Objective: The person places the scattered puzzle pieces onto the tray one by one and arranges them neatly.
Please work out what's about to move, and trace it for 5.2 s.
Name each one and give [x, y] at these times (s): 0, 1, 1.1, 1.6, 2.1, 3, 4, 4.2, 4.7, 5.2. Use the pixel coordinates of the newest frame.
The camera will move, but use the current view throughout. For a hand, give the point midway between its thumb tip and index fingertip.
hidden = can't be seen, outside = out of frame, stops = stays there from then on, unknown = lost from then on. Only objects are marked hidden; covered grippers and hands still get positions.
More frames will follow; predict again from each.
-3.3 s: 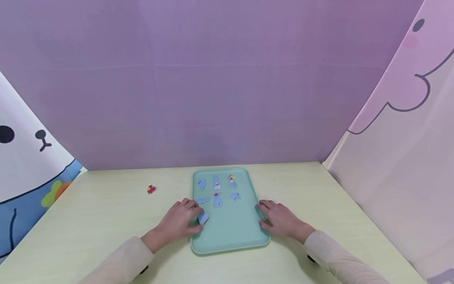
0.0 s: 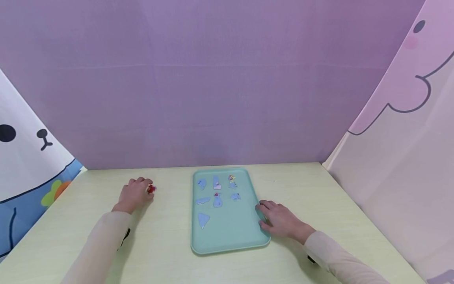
red patterned puzzle piece: [151, 189] [151, 189] [151, 189] [151, 190] [152, 191] [169, 198] [202, 211] [208, 213] [219, 217] hidden
left hand: [150, 189] [152, 190] [151, 190] [152, 191] [153, 191] [170, 201] [202, 213] [209, 216] [219, 218] unknown

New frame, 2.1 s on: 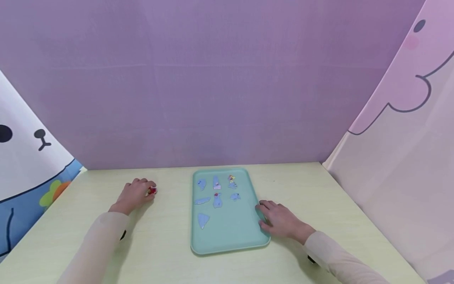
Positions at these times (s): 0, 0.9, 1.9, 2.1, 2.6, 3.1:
red patterned puzzle piece: [152, 191] [169, 199] [202, 211] [208, 214] [219, 217] hidden
left hand: [152, 191] [170, 201] [202, 214] [209, 216] [219, 219] unknown

